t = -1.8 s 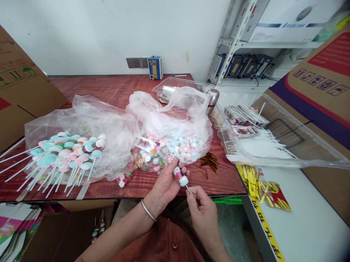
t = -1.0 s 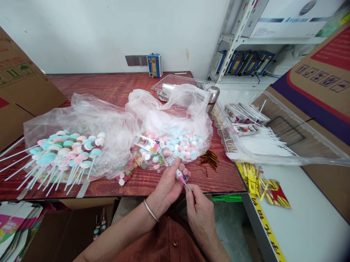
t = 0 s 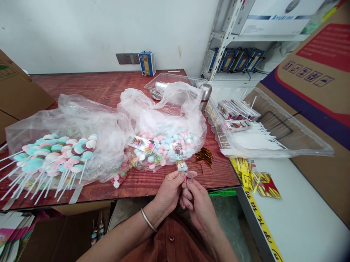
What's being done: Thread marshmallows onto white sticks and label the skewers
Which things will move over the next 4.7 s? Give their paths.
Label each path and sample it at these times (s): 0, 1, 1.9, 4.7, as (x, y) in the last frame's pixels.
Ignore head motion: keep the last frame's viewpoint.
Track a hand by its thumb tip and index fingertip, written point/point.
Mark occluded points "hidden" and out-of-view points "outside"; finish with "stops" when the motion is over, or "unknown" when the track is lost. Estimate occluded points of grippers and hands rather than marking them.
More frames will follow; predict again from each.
marshmallow skewer with blue bottom piece: (182, 166) (173, 165) (187, 169) (94, 218)
printed clear candy sleeve: (180, 159) (175, 162) (190, 169) (94, 214)
left hand: (187, 171)/(194, 175) (172, 170)/(174, 172) (176, 179)/(182, 177) (81, 209)/(104, 192)
right hand: (188, 178)/(185, 187) (202, 169)/(200, 172) (180, 178)/(179, 188) (106, 231)/(112, 237)

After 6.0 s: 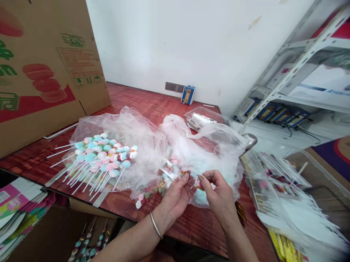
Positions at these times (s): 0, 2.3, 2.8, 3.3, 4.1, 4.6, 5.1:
marshmallow skewer with pink bottom piece: (124, 156) (123, 157) (123, 149) (187, 169) (231, 246) (228, 247) (210, 236)
printed clear candy sleeve: (192, 180) hidden hidden (181, 191) (200, 207) (204, 212) (201, 213)
right hand: (199, 176)/(201, 179) (102, 158)/(101, 159) (106, 151)/(107, 153) (178, 200)/(175, 201) outside outside outside

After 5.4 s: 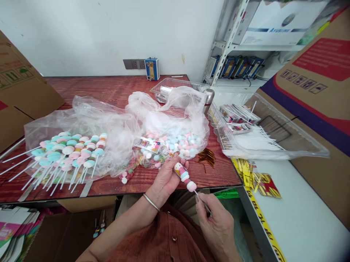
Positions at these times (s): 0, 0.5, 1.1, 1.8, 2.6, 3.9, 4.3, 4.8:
marshmallow skewer with pink bottom piece: (185, 177) (184, 173) (185, 174) (186, 173) (190, 167) (183, 162) (181, 175) (175, 178)
printed clear candy sleeve: (174, 164) (176, 163) (181, 166) (184, 168) (190, 163) (185, 161) (183, 175) (178, 178)
left hand: (178, 154)/(178, 154) (180, 152)/(183, 153) (182, 156)/(189, 160) (187, 157)/(187, 159) (195, 177)/(201, 177) (176, 166)/(177, 170) (165, 172)/(172, 178) (159, 174)/(166, 179)
right hand: (198, 199)/(195, 202) (195, 189)/(194, 202) (192, 180)/(190, 194) (191, 184)/(185, 186) (196, 180)/(194, 186) (206, 171)/(205, 174) (204, 170)/(201, 172) (208, 171)/(206, 169)

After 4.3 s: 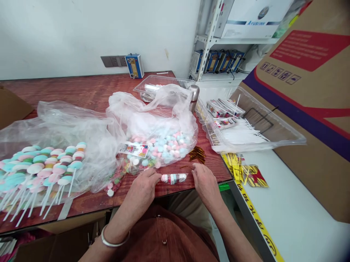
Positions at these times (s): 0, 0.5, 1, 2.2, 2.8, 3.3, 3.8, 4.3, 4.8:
marshmallow skewer with pink bottom piece: (172, 178) (166, 183) (178, 188) (191, 170) (184, 160) (190, 162) (188, 188) (177, 182) (166, 191)
printed clear candy sleeve: (174, 178) (169, 183) (180, 188) (193, 169) (185, 157) (192, 160) (189, 189) (177, 181) (169, 189)
left hand: (154, 178)/(162, 183) (148, 181)/(157, 185) (161, 185)/(167, 190) (177, 176)/(181, 174) (182, 171)/(180, 172) (180, 173)/(182, 171) (180, 179)/(187, 175) (172, 180)/(187, 188) (163, 204)/(175, 189)
right hand: (195, 170)/(193, 172) (199, 170)/(197, 168) (198, 168)/(196, 172) (180, 180)/(178, 183) (183, 173)/(182, 177) (184, 174)/(182, 179) (187, 177)/(186, 182) (181, 188)/(183, 196) (160, 202)/(160, 202)

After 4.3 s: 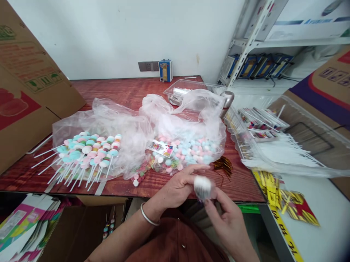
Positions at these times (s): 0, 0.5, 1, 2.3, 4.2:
marshmallow skewer with pink bottom piece: (203, 188) (192, 195) hidden hidden hidden
printed clear candy sleeve: (203, 187) (195, 194) hidden hidden hidden
marshmallow skewer with pink-blue bottom piece: (115, 146) (115, 146) (115, 146) (115, 146) (173, 153)
printed clear candy sleeve: hidden hidden (167, 147) (186, 159) (171, 167)
left hand: (199, 185)/(215, 197) (193, 207)/(204, 195) unknown
right hand: (207, 196)/(208, 205) (184, 205)/(182, 204) (171, 150)/(173, 144) (194, 161)/(198, 174) (178, 179)/(173, 178)

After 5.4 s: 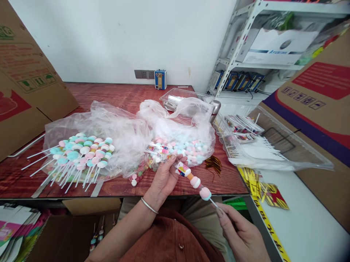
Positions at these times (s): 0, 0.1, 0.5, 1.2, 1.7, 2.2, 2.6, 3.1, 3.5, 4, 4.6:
marshmallow skewer with pink-blue bottom piece: (195, 182) (193, 182) (187, 187) (183, 181) (183, 177) (183, 174) (184, 176) (181, 177) (182, 176) (187, 173) (191, 170)
printed clear candy sleeve: (176, 164) (176, 164) (174, 167) (173, 168) (177, 169) (177, 167) (178, 169) (177, 171) (180, 172) (181, 167) (186, 164)
left hand: (176, 155)/(177, 154) (176, 155)/(176, 154) (175, 154)/(176, 155) (176, 156)/(178, 157) (184, 160)/(183, 163) (177, 157)/(180, 162) (179, 157)/(185, 163) (179, 157)/(181, 156) (181, 158)/(183, 163) (195, 171)/(199, 174) (196, 174)/(199, 173)
right hand: (216, 214)/(210, 208) (213, 211)/(204, 211) (203, 213)/(198, 220) (199, 202)/(196, 216) (191, 192)/(190, 204) (191, 190)/(189, 195) (193, 187)/(191, 201) (189, 188)/(191, 203) (187, 190)/(189, 196) (193, 182)/(187, 185) (198, 179)/(196, 188)

